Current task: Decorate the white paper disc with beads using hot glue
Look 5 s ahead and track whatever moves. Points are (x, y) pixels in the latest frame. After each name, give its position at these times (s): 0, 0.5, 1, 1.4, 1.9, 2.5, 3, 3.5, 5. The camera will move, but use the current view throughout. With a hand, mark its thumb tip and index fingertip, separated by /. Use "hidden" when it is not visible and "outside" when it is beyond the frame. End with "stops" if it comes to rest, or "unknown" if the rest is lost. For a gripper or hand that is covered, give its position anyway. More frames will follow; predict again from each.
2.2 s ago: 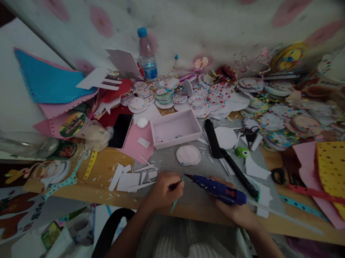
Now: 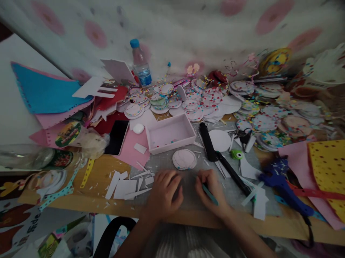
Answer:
teal tweezers: (208, 191) (206, 191) (206, 191) (209, 191) (207, 191) (206, 191) (205, 190) (205, 191) (279, 246)
left hand: (179, 188)/(183, 179) (183, 190)/(188, 174) (183, 188)/(188, 173) unknown
right hand: (198, 179)/(202, 183) (197, 180)/(201, 183) (197, 179)/(200, 183) (198, 178)/(204, 182) (197, 179)/(201, 182) (197, 179)/(201, 183) (196, 178)/(200, 182) (196, 180)/(200, 184) (250, 219)/(261, 218)

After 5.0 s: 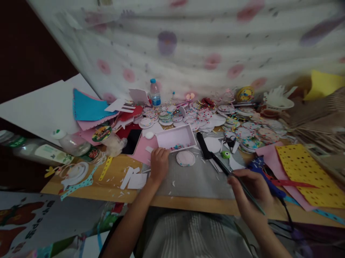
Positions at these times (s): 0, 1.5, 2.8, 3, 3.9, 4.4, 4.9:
teal tweezers: (245, 189) (207, 148) (201, 140) (208, 141) (207, 168) (205, 169) (204, 169)
left hand: (168, 153)/(172, 152) (167, 157)/(173, 152) (166, 157)/(173, 150) (166, 155)/(172, 146) (177, 162)/(180, 167) stops
right hand: (229, 178)/(235, 176) (197, 148)/(196, 144) (191, 139)/(197, 140) (197, 138)/(207, 140) (200, 165)/(214, 169) stops

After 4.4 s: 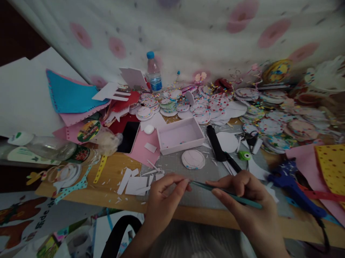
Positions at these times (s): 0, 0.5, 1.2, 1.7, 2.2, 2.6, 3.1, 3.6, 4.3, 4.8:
blue hot glue gun: (290, 183) (290, 183) (290, 183) (291, 178) (245, 184) (226, 178) stops
teal tweezers: (226, 193) (224, 193) (181, 192) (181, 177) (185, 178) stops
tiny pink bead: (189, 181) (189, 180) (174, 168) (183, 171) (191, 170) stops
left hand: (187, 181)/(191, 187) (186, 180)/(192, 185) (178, 173)/(183, 188) (184, 177)/(183, 191) (191, 175)/(188, 187) stops
right hand: (214, 188)/(238, 197) (215, 187)/(241, 200) (257, 186)/(258, 177) (287, 185)/(299, 182) (226, 186)/(226, 186) (217, 183)/(218, 179) (218, 182)/(221, 182) (218, 184)/(220, 184) stops

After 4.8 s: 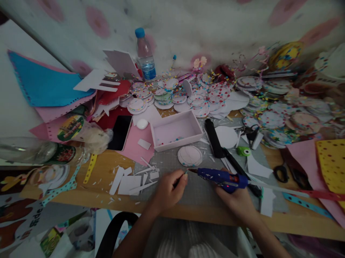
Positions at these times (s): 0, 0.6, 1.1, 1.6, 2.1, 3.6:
blue hot glue gun: (224, 178) (224, 178) (254, 183) (294, 177) (296, 180) (296, 180)
teal tweezers: (180, 179) (180, 180) (179, 190) (192, 209) (217, 202) (221, 181)
left hand: (186, 175)/(184, 188) (186, 175)/(183, 188) (187, 178)/(183, 189) (195, 180)/(200, 194) (206, 172)/(209, 187) (194, 192)/(198, 172)
right hand: (216, 184)/(217, 183) (216, 184)/(218, 184) (238, 183)/(242, 179) (292, 182)/(309, 177) (210, 191)/(207, 195) (213, 174)/(215, 176)

